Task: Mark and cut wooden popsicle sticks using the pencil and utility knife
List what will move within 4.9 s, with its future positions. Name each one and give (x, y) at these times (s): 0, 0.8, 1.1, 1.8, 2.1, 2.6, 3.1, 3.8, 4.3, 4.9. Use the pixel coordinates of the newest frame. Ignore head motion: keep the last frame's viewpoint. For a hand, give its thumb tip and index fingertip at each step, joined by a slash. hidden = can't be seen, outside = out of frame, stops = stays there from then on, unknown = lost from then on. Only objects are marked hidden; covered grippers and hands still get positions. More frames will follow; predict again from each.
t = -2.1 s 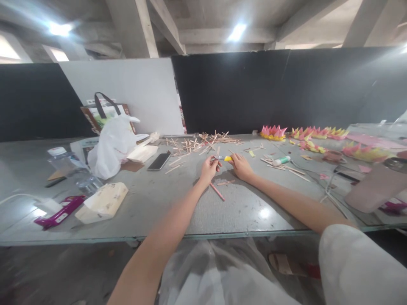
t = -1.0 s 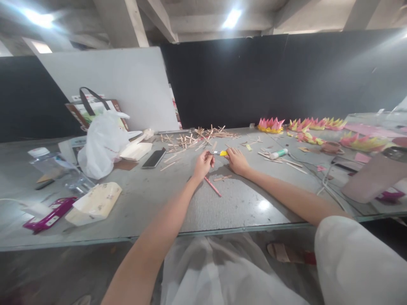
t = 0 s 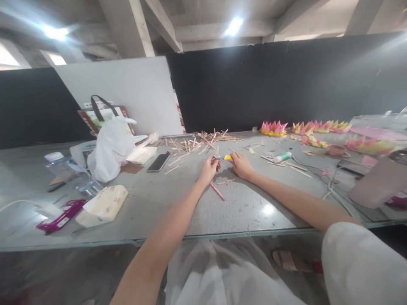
wooden popsicle stick: (218, 154) (217, 153) (218, 156) (213, 152) (210, 150) (210, 151) (208, 151) (213, 152) (212, 154) (215, 158)
left hand: (221, 157)/(219, 161) (219, 155)/(217, 160) (220, 154)/(219, 160) (214, 151)/(214, 156) (210, 150)/(212, 157) (212, 151)/(212, 159) (213, 152)/(210, 157) (214, 153)/(217, 160) (213, 154)/(216, 157) (217, 158)/(215, 157)
right hand: (229, 160)/(229, 161) (229, 158)/(229, 155) (233, 154)/(232, 153) (229, 158)/(227, 159) stops

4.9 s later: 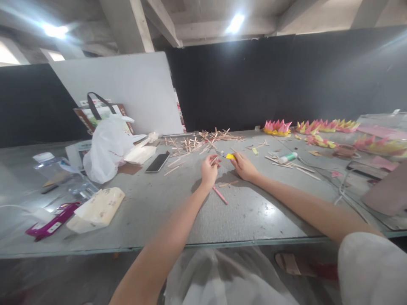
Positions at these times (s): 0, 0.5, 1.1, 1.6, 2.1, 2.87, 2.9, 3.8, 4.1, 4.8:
wooden popsicle stick: (217, 158) (223, 160) stops
left hand: (219, 158)/(217, 157) (225, 157)/(224, 158) (228, 167)/(223, 153) (227, 170)/(226, 155) (227, 169)/(227, 155) (225, 167)/(221, 151) (225, 168)/(221, 151) (226, 169)/(224, 155) stops
right hand: (231, 159)/(229, 160) (227, 160)/(230, 161) (226, 163)/(228, 167) stops

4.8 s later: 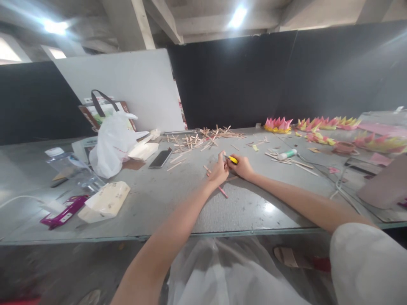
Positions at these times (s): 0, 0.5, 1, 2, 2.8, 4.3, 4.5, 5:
left hand: (227, 166)/(225, 152) (227, 166)/(224, 152) (226, 166)/(225, 153) (227, 163)/(224, 153) (227, 165)/(226, 153) (224, 158)/(223, 144) (224, 157)/(223, 143) (225, 159)/(226, 146)

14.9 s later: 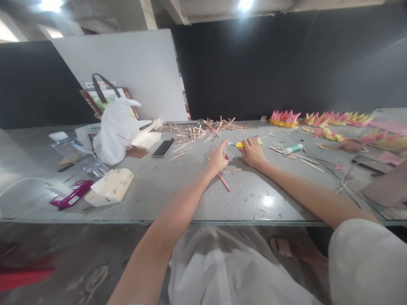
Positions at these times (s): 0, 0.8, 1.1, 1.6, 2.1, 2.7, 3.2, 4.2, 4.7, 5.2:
wooden popsicle stick: (225, 147) (221, 143) (221, 142) (223, 143) (213, 140) (216, 141) (220, 141) (224, 142) stops
left hand: (226, 157)/(228, 140) (222, 150)/(220, 138) (222, 150)/(221, 138) (220, 152)/(224, 139) (221, 144)/(218, 130) (218, 146)/(211, 132) (222, 148)/(218, 133) (224, 152)/(228, 137) stops

